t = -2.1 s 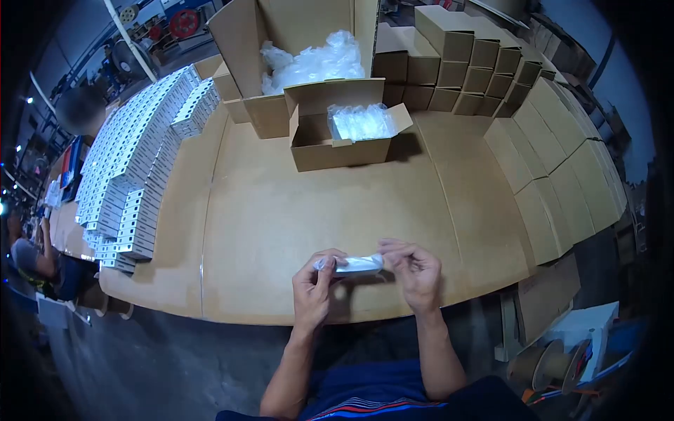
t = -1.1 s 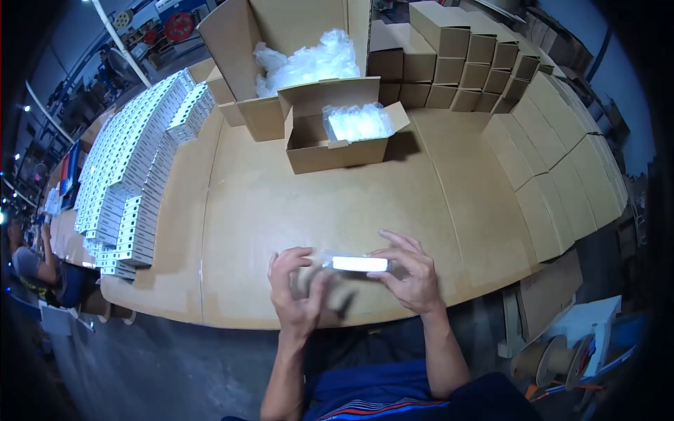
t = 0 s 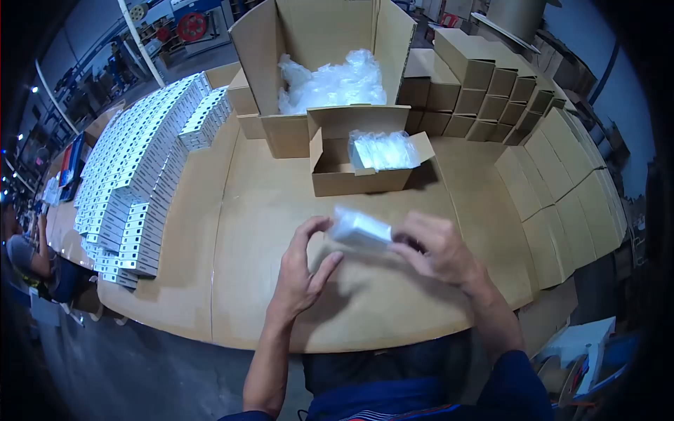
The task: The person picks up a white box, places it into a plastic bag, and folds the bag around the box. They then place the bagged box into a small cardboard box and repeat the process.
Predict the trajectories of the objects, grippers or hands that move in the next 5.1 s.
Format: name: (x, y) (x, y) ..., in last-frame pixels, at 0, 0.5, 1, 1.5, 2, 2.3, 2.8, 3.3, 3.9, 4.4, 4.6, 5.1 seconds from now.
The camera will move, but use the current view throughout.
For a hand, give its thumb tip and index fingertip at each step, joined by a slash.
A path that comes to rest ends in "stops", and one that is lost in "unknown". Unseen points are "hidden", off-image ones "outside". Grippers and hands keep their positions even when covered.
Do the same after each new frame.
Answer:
white box in clear plastic bag: (361, 229) (351, 132) (348, 148) stops
small white printed box: (137, 269) (137, 269) (137, 269) (137, 269) (137, 269) (137, 269) (146, 283) (230, 231) (355, 56) (351, 51) (366, 96) (402, 246)
clear plastic bag: hidden hidden hidden hidden hidden hidden hidden hidden hidden (319, 64) (322, 102) (352, 256)
left hand: (342, 254)/(323, 220) (353, 202)/(350, 168) (348, 207)/(353, 175) (347, 217)/(348, 186) (167, 298)/(147, 282) (136, 287)/(120, 270) (145, 300)/(135, 288) (226, 262)/(211, 256) (311, 94)/(308, 87) (290, 36)/(286, 44) (266, 78)/(265, 80) (330, 249)/(330, 244)
right hand: (393, 247)/(397, 235) (363, 149)/(370, 141) (353, 160)/(360, 154) (350, 166)/(360, 162) (215, 273)/(192, 247) (157, 269)/(132, 254) (153, 267)/(131, 251) (219, 231)/(210, 225) (341, 69)/(340, 56) (344, 48)/(345, 72) (370, 95)/(357, 119) (389, 275)/(387, 258)

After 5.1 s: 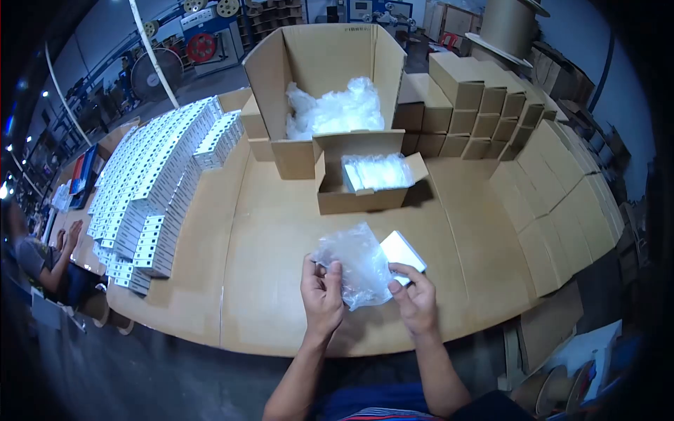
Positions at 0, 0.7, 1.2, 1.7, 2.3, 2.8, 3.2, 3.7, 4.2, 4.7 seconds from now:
small white printed box: (400, 258) (407, 282) (409, 287) (398, 290) (408, 285) (415, 279) (426, 280) (393, 275) (396, 286) (366, 290)
clear plastic bag: (354, 265) (373, 305) (387, 312) (381, 309) (383, 284) (392, 279) (376, 302) (383, 316) (383, 315) (373, 324)
left hand: (335, 259)/(334, 255) (364, 301)/(359, 286) (379, 304)/(366, 301) (377, 290)/(376, 271) (350, 284)/(334, 266) (359, 302)/(349, 277) (385, 315)/(371, 294) (389, 325)/(379, 302) (387, 323)/(377, 298) (344, 301)/(358, 295)
right hand: (387, 282)/(386, 269) (396, 304)/(393, 301) (395, 308)/(399, 307) (389, 312)/(395, 306) (408, 293)/(396, 305) (417, 290)/(404, 297) (437, 291)/(424, 282) (415, 279)/(433, 262) (411, 279)/(421, 263) (400, 278)/(394, 267)

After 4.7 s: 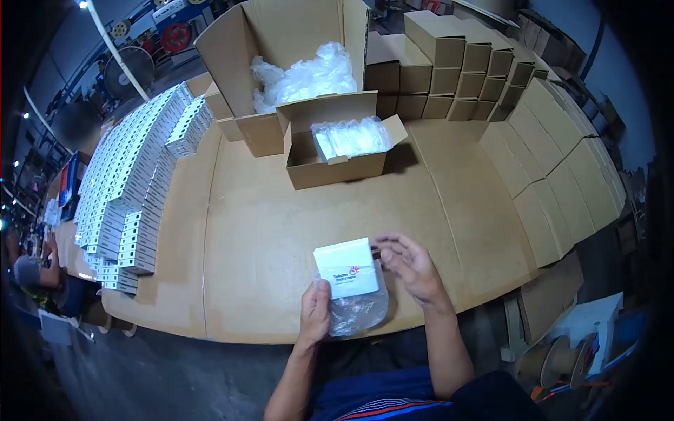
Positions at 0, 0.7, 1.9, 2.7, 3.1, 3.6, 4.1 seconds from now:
small white printed box: (347, 268) (354, 282) (357, 277) (363, 276) (361, 283) (338, 274) (309, 127)
clear plastic bag: (356, 306) (354, 290) (356, 274) (358, 274) (357, 283) (334, 276) (309, 124)
left hand: (322, 282)/(338, 274) (318, 278)/(335, 254) (334, 271)/(347, 273) (316, 274)/(310, 260) (341, 291)/(335, 269) (327, 287)/(320, 263) (292, 201)/(283, 167)
right hand: (380, 254)/(373, 243) (387, 271)/(384, 265) (373, 287)/(374, 274) (371, 285)/(374, 269) (372, 290)/(373, 272) (369, 286)/(358, 274) (328, 145)/(335, 136)

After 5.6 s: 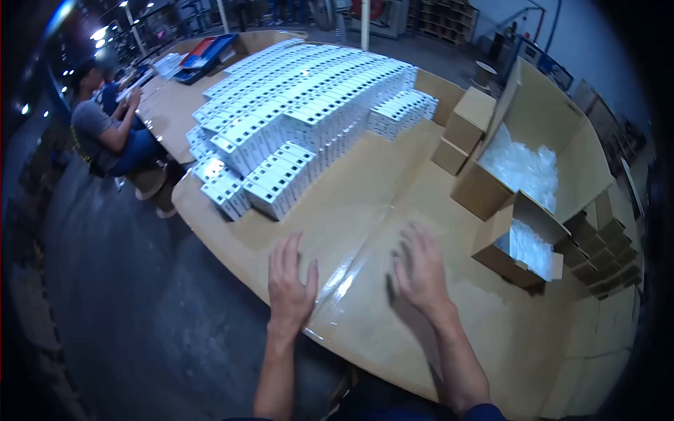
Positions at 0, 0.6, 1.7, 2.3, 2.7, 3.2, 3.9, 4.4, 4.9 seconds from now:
small white printed box: (262, 201) (258, 207) (500, 242) (569, 173) (563, 159) (570, 148) (521, 317) (503, 365) (503, 367)
clear plastic bag: hidden hidden hidden (514, 141) (544, 164) (547, 153) (513, 342) (482, 389) (485, 364)
left hand: (313, 264)/(296, 233) (261, 227)/(257, 204) (493, 251)/(496, 236) (513, 120)/(514, 117) (540, 134)/(540, 128) (540, 129)/(531, 108) (525, 350)/(525, 323) (487, 380)/(488, 373) (502, 383)/(508, 367)
right hand: (400, 261)/(407, 230) (295, 215)/(281, 189) (513, 253)/(504, 246) (567, 184)/(568, 170) (557, 166)/(562, 154) (565, 148)/(564, 149) (507, 342)/(517, 329) (493, 387)/(500, 380) (495, 385)/(496, 382)

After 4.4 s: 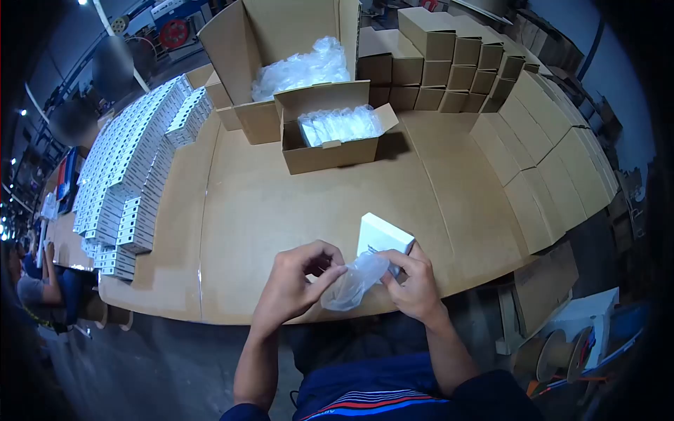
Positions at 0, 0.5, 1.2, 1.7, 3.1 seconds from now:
small white printed box: (383, 241) (392, 242) (395, 253) (384, 256) (348, 251)
clear plastic bag: (354, 281) (344, 254) (348, 244) (337, 259) (359, 287)
left hand: (341, 269)/(337, 261) (339, 263)/(319, 243) (327, 254)/(311, 238) (351, 269)/(336, 252) (330, 271)/(339, 263)
right hand: (379, 270)/(376, 259) (381, 266)/(384, 263) (386, 264)/(386, 267) (377, 273)/(380, 276) (377, 246)/(357, 230)

